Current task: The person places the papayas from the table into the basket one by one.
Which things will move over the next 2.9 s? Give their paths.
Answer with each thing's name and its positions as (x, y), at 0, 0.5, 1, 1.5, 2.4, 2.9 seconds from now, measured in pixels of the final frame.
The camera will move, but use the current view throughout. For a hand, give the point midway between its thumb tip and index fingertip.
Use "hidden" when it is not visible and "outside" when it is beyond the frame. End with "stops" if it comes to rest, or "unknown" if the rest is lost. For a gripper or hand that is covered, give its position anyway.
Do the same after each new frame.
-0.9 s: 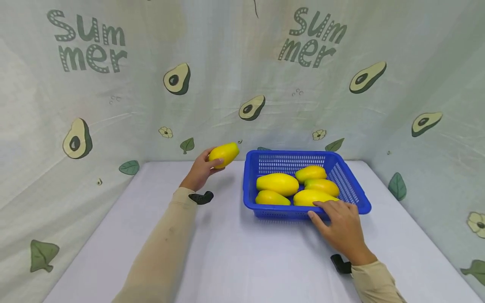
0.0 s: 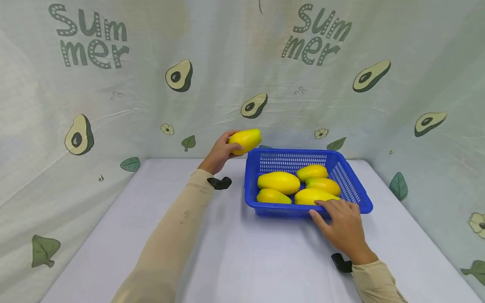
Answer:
yellow papaya: (246, 141) (256, 142) (264, 134) (278, 136) (289, 131) (284, 167)
left hand: (242, 139) (253, 139) (263, 132) (277, 134) (289, 129) (283, 129)

